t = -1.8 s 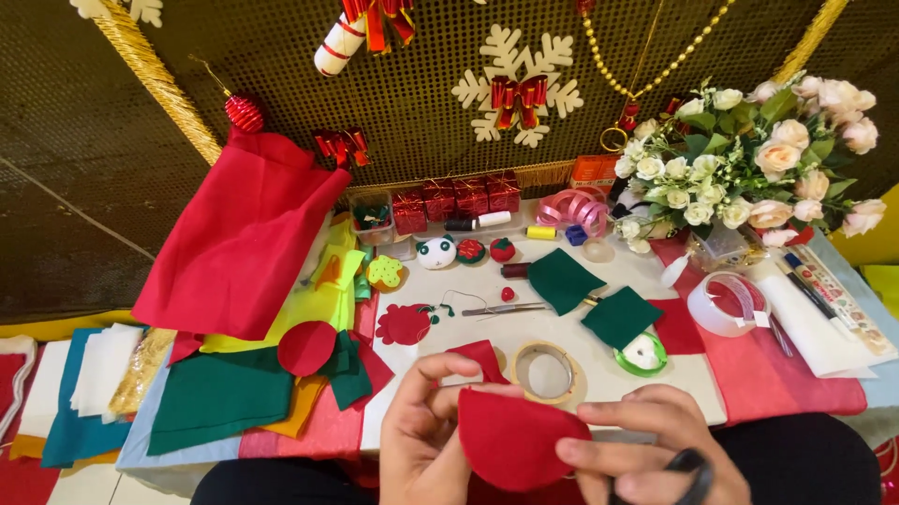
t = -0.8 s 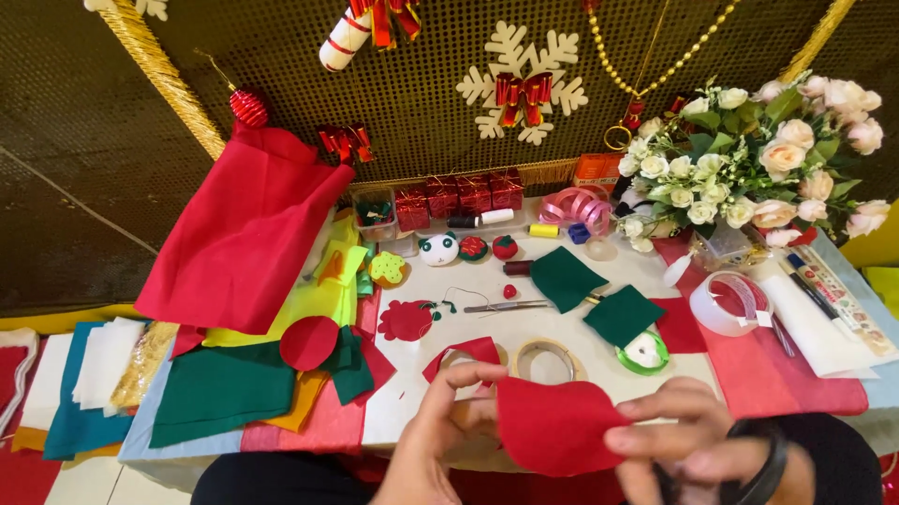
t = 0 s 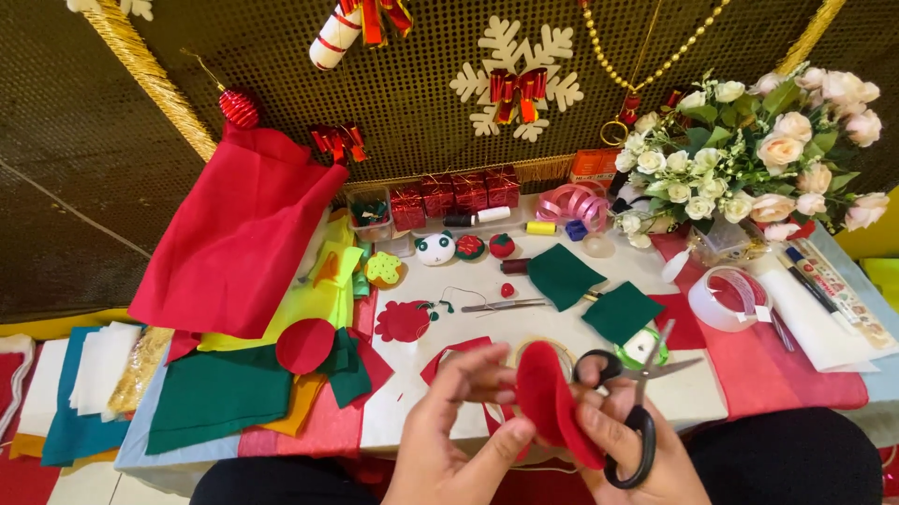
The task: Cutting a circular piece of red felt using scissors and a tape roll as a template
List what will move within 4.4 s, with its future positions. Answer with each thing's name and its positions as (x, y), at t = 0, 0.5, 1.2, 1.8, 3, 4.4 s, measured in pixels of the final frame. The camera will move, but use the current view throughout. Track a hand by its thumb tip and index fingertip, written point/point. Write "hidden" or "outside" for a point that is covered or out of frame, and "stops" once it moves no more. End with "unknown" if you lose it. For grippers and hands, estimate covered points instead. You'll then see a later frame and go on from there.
red felt piece being folded and trimmed: (552, 403) (549, 411) (538, 421) (542, 413) (548, 422) (532, 410)
black-handled scissors: (635, 393) (633, 405) (689, 407) (640, 407) (653, 413) (644, 398)
left hand: (528, 415)/(507, 349) (507, 398)/(517, 378) (528, 415)/(519, 375) (535, 421)/(510, 397) (558, 448)/(539, 386) (549, 452)/(554, 397)
right hand: (579, 402)/(586, 380) (558, 416)/(606, 382) (626, 374)/(543, 370) (565, 410)/(620, 376) (567, 425)/(626, 375) (555, 424)/(615, 371)

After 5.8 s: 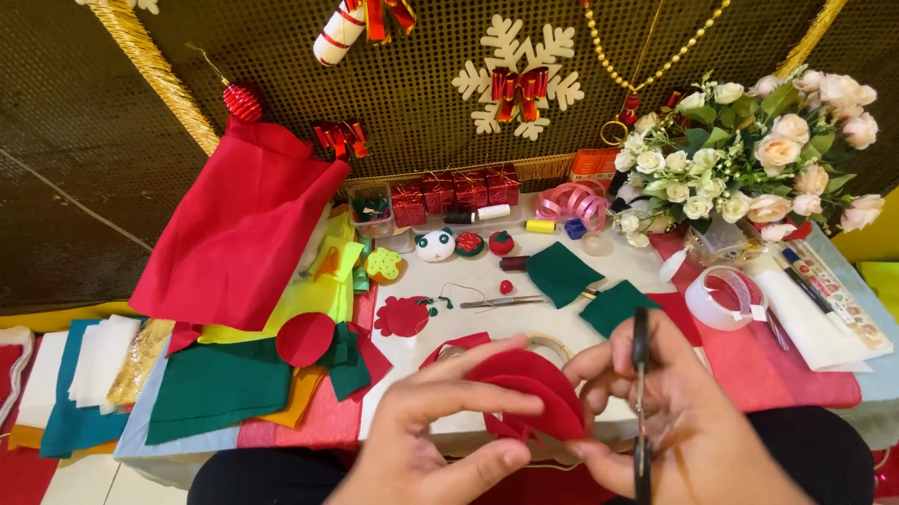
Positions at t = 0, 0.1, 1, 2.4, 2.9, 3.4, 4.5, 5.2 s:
red felt piece being folded and trimmed: (527, 394) (541, 414) (549, 376) (486, 340) (463, 355) (467, 367) (437, 340) (418, 343)
black-handled scissors: (641, 404) (628, 406) (676, 342) (556, 342) (547, 324) (560, 325) (514, 343) (489, 453)
left hand: (526, 441)/(537, 403) (533, 475)/(544, 441) (539, 391)/(496, 382) (481, 361)/(485, 331) (454, 384)/(464, 358) (456, 370)/(411, 355) (431, 358)/(443, 327) (423, 368)/(413, 324)
right hand: (575, 455)/(616, 376) (586, 451)/(598, 388) (580, 365)/(608, 352) (497, 376)/(538, 325) (475, 349)/(522, 303) (484, 355)/(493, 344) (452, 379)/(494, 324) (433, 393)/(405, 448)

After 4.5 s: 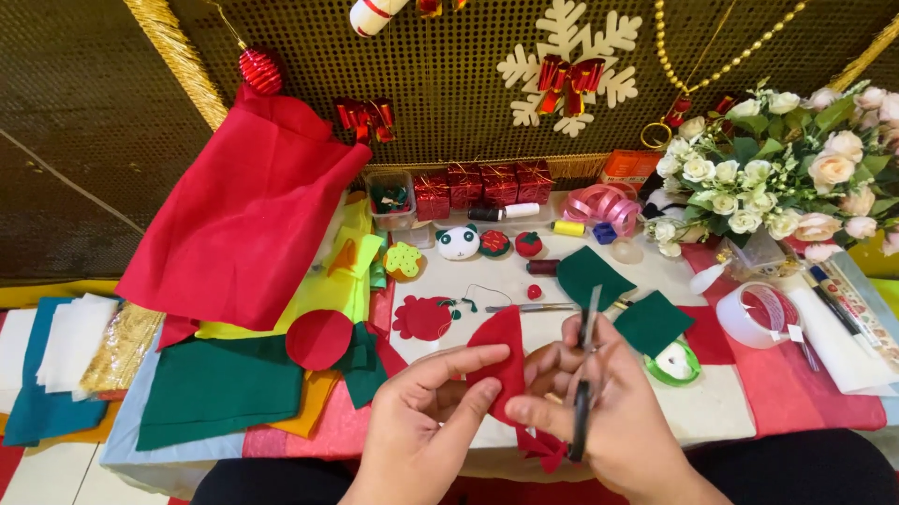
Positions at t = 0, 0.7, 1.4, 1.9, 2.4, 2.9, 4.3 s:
red felt piece being folded and trimmed: (499, 362) (473, 363) (477, 368) (512, 381) (511, 386) (532, 404) (565, 425)
black-handled scissors: (586, 369) (545, 485) (548, 475) (550, 468) (546, 467) (564, 464) (581, 459)
left hand: (498, 386)/(510, 350) (483, 393)/(465, 340) (485, 400)/(465, 353) (513, 409)/(499, 368) (512, 417)/(499, 367) (536, 433)/(526, 384) (559, 446)/(572, 414)
right hand: (515, 407)/(558, 345) (480, 415)/(447, 473) unknown

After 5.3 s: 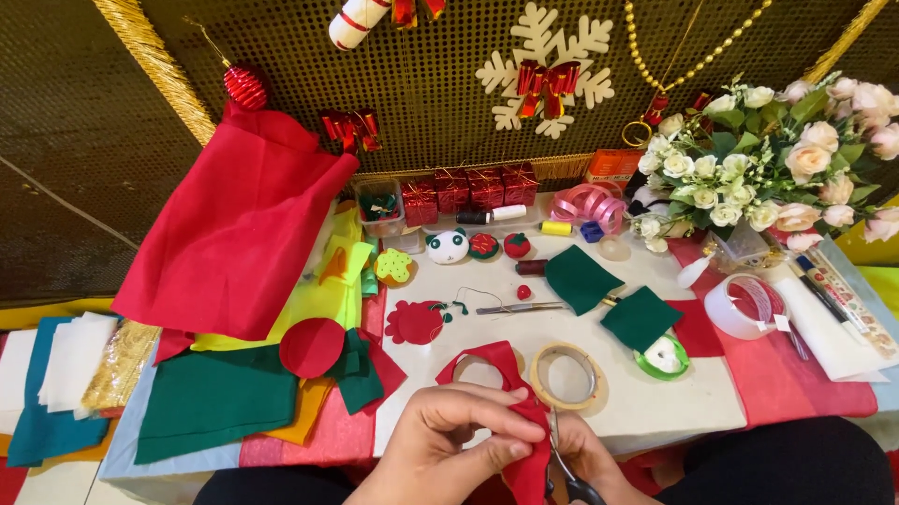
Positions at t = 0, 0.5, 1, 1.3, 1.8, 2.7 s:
red felt piece being folded and trimmed: (528, 446) (474, 374) (457, 318) (453, 325) (447, 339) (445, 337)
black-handled scissors: (559, 463) (601, 404) (577, 412) (612, 396) (617, 391) (604, 387)
red felt scrap with circular holes: (496, 366) (496, 366) (496, 366) (547, 326) (277, 219) (256, 236)
beige masking tape roll: (565, 376) (565, 376) (565, 376) (565, 376) (565, 376) (567, 356)
left hand: (528, 443)/(536, 423) (477, 379)/(437, 341) (462, 335)/(473, 329) (487, 354)/(501, 343) (210, 218)/(209, 187) (434, 347)/(422, 349)
right hand: (528, 491)/(533, 482) (556, 447)/(564, 391) (556, 433)/(564, 389) (576, 404)/(593, 372) (582, 401)/(617, 368) (584, 406)/(601, 358)

